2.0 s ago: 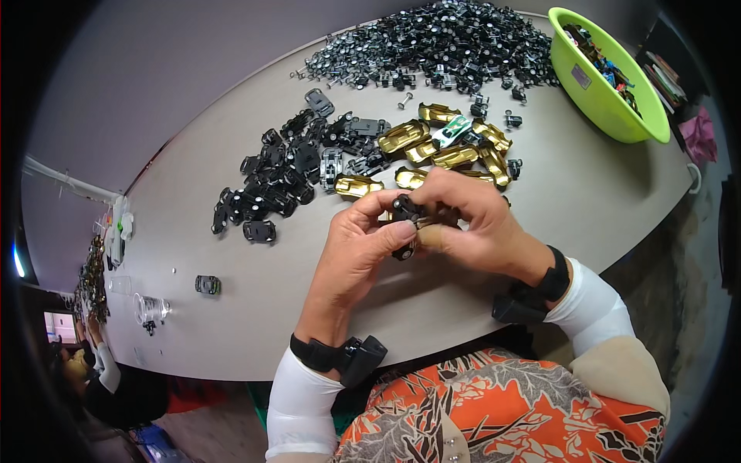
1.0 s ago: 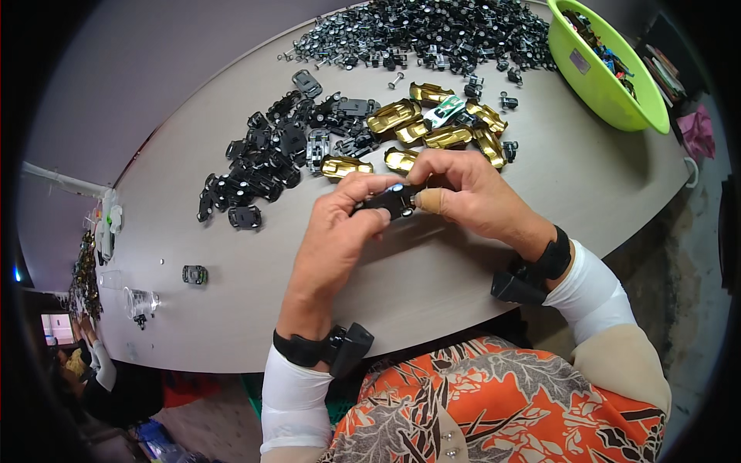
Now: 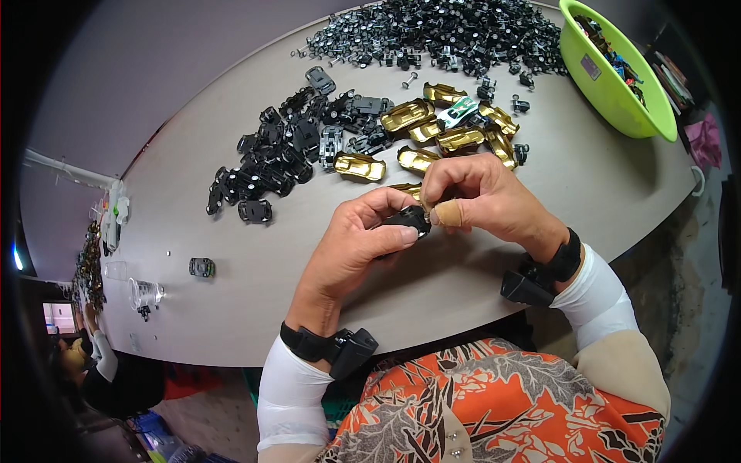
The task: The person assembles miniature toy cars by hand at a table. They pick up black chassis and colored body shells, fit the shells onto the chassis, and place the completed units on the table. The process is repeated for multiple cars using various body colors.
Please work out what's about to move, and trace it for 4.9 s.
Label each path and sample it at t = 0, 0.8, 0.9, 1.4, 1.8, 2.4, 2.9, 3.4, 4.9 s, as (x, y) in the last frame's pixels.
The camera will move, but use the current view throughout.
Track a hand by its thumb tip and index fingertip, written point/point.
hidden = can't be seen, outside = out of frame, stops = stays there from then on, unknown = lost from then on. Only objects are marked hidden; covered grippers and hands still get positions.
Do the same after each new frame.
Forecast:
black toy car: (405, 222) (388, 228) (381, 237) (217, 283) (221, 251) stops
blue and gold car shell: (406, 191) (406, 191) (406, 191) (406, 191) (406, 191) (406, 217) (388, 243) (397, 220) (408, 225)
black car chassis: (255, 211) (255, 211) (255, 211) (255, 211) (255, 211) (255, 211) (255, 211) (301, 208) (386, 221)
left hand: (415, 231)/(417, 208) (394, 237)/(395, 221) (390, 244)/(391, 229) (224, 282)/(215, 271) (332, 213)/(323, 192) (409, 228)/(409, 200) (361, 215)/(367, 207) (296, 213)/(291, 205) (382, 228)/(383, 185)
right hand: (436, 215)/(433, 209) (420, 221)/(417, 216) (419, 230)/(413, 228) (426, 227)/(423, 218) (433, 188)/(423, 179) (417, 213)/(412, 178) (416, 237)/(404, 225) (418, 229)/(409, 210) (416, 241)/(398, 196)

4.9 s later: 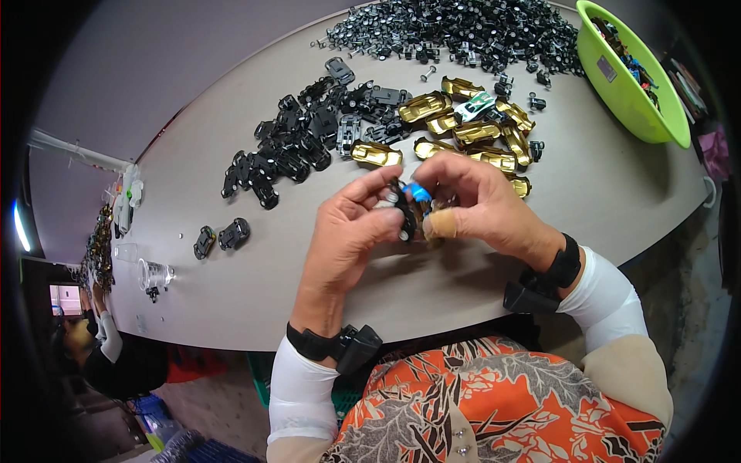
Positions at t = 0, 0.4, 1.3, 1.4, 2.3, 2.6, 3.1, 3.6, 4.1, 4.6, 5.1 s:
blue and gold car shell: (423, 207) (435, 184) (413, 205) (413, 207) (420, 211) (421, 219) (404, 214) (410, 227) (407, 215) (397, 213) (418, 228)
black car chassis: (401, 210) (387, 194) (402, 206) (401, 207) (415, 226) (417, 229) (394, 219) (404, 230) (397, 217) (395, 224) (411, 232)
small metal tool: hidden hidden hidden hidden hidden hidden (440, 205) (428, 229) (434, 198) (438, 199) (434, 235)
left hand: (396, 215)/(399, 175) (384, 206)/(380, 159) (406, 222)/(404, 176) (407, 223)/(407, 175) (405, 219)/(412, 198) (408, 229)/(414, 204) (412, 235)/(407, 204) (424, 245)/(420, 225) (403, 222)/(404, 201) (411, 217)/(413, 198) (428, 241)/(431, 229)
right hand: (429, 229)/(413, 185) (434, 200)/(439, 155) (425, 219)/(411, 188) (423, 222)/(410, 192) (429, 216)/(431, 204) (425, 226)/(433, 205) (445, 216)/(444, 212) (435, 231)/(430, 225) (439, 202)/(433, 194) (449, 204)/(443, 201) (442, 232)/(434, 224)

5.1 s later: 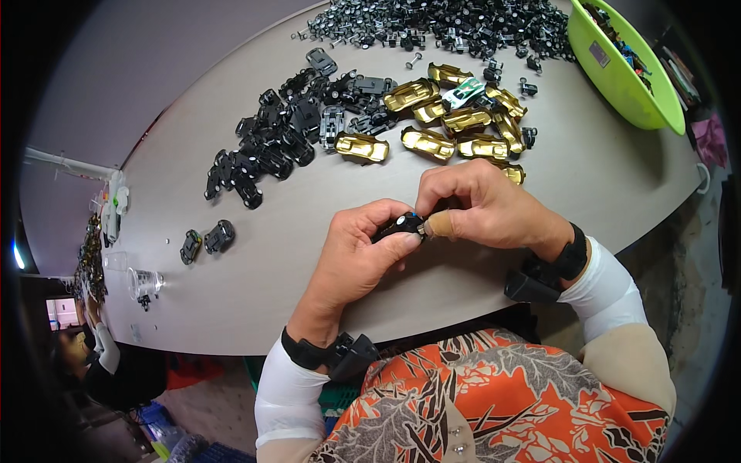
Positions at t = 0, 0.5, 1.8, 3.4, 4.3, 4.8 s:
blue and gold car shell: (405, 223) (367, 242) (217, 253) stops
black car chassis: (398, 228) (363, 244) (217, 251) stops
blue and gold car shell: (361, 147) (361, 147) (398, 165) (419, 175) (424, 157) (416, 177)
black car chassis: (248, 192) (248, 192) (382, 176) (409, 187) (397, 181) (406, 191)
small metal tool: (424, 228) (408, 237) hidden hidden hidden hidden
left hand: (418, 235)/(420, 222) (378, 250)/(378, 237) (404, 192)/(394, 170) (400, 183)/(401, 157) (386, 175)/(393, 144) (407, 196)/(403, 153)
right hand: (432, 225)/(423, 217) (420, 238)/(408, 227) (415, 184)/(409, 155) (426, 180)/(417, 158) (433, 175)/(429, 143) (430, 188)/(420, 158)

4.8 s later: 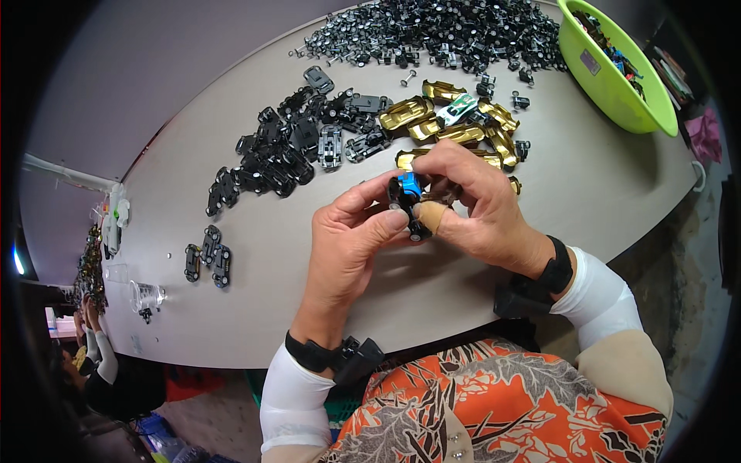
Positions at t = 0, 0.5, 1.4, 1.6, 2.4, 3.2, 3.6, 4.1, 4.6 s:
blue and gold car shell: (413, 194) (410, 206) (406, 224) (407, 227) (386, 218) (399, 226) (400, 232) (359, 244) hidden
black car chassis: (404, 208) (406, 221) (399, 228) (401, 230) (383, 222) (393, 230) (395, 235) (356, 248) hidden
small metal tool: hidden hidden (427, 222) (423, 226) (427, 203) (420, 226) (420, 229) (415, 227) (413, 217)
left hand: (405, 213)/(401, 171) (405, 213)/(408, 176) (420, 244)/(419, 226) (418, 244)/(420, 232) (395, 210)/(393, 194) (409, 240)/(413, 229) (411, 245)/(416, 236) (365, 254)/(361, 238) (225, 176)/(210, 171)
right hand: (427, 205)/(417, 177) (419, 217)/(411, 191) (437, 224)/(436, 219) (434, 224)/(431, 219) (435, 205)/(432, 204) (425, 230)/(422, 226) (426, 233)/(423, 227) (425, 229)/(418, 224) (422, 219)/(417, 215)

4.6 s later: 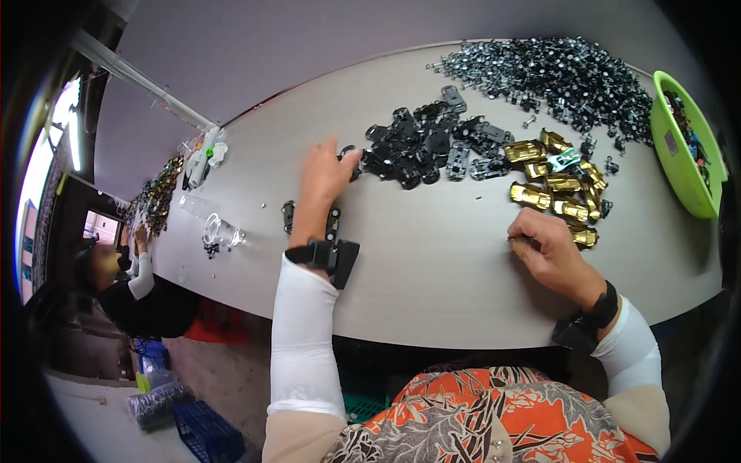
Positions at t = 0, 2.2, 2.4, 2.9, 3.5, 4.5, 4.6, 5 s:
green and gold car shell: (530, 196) (510, 226) (517, 215) (525, 216) (516, 216) (507, 230) (507, 230) (504, 235)
black car chassis: hidden (463, 204) (482, 220) (491, 221) (493, 223) (495, 234) stops
left hand: (353, 154)/(336, 144) (456, 187)/(482, 186) (483, 214)/(493, 195) (488, 215)/(490, 190) (495, 226)/(491, 193) (500, 236)/(506, 210) (499, 237)/(507, 210) (494, 234)/(500, 217)
right hand: (519, 243)/(517, 239) (514, 247)/(516, 228) (518, 237)/(522, 209) (526, 228)/(530, 197) (519, 236)/(523, 209) (505, 246)/(511, 223) stops

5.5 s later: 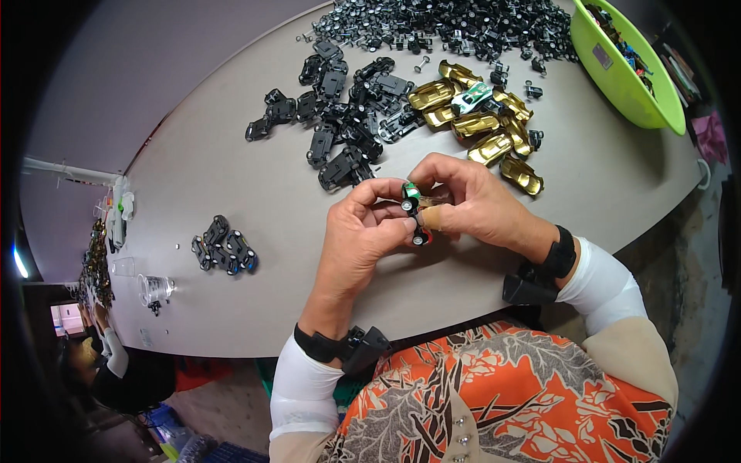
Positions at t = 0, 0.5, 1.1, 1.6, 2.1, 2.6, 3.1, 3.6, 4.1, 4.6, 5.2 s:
green and gold car shell: (417, 210) (416, 215) (412, 205) (409, 219) (386, 198) (410, 204) (417, 219) (397, 236) (305, 269) (232, 293) (232, 293)
black car chassis: (412, 218) (413, 223) (404, 211) (405, 222) (385, 204) (406, 209) (411, 224) (393, 242) (303, 272) (232, 294) (232, 294)
multicolored and gold car shell: (431, 95) (431, 95) (431, 95) (431, 95) (431, 95) (431, 95) (431, 95) (431, 95) (431, 95) (421, 85) (394, 163)
black car chassis: (339, 168) (339, 168) (339, 168) (339, 168) (339, 168) (339, 168) (339, 168) (339, 168) (339, 168) (344, 165) (357, 181)
small metal tool: hidden hidden (433, 196) (434, 195) (434, 195) (435, 194) (435, 217) (416, 234) (452, 132) hidden hidden
left hand: (411, 220)/(408, 187) (412, 224)/(406, 190) (416, 223)/(411, 200) (428, 226)/(424, 221) (410, 190)/(400, 167) (411, 213)/(416, 195) (425, 228)/(426, 213) (398, 247)/(401, 234) (266, 231)/(250, 200) (350, 174)/(340, 147) (375, 182)/(371, 156)
right hand: (420, 217)/(414, 195) (420, 223)/(410, 199) (441, 200)/(441, 199) (440, 217)/(449, 210) (436, 207)/(432, 202) (443, 194)/(438, 189) (440, 219)/(441, 217) (422, 238)/(417, 232) (459, 136)/(457, 132) (440, 97)/(421, 71) (406, 178)/(394, 137)

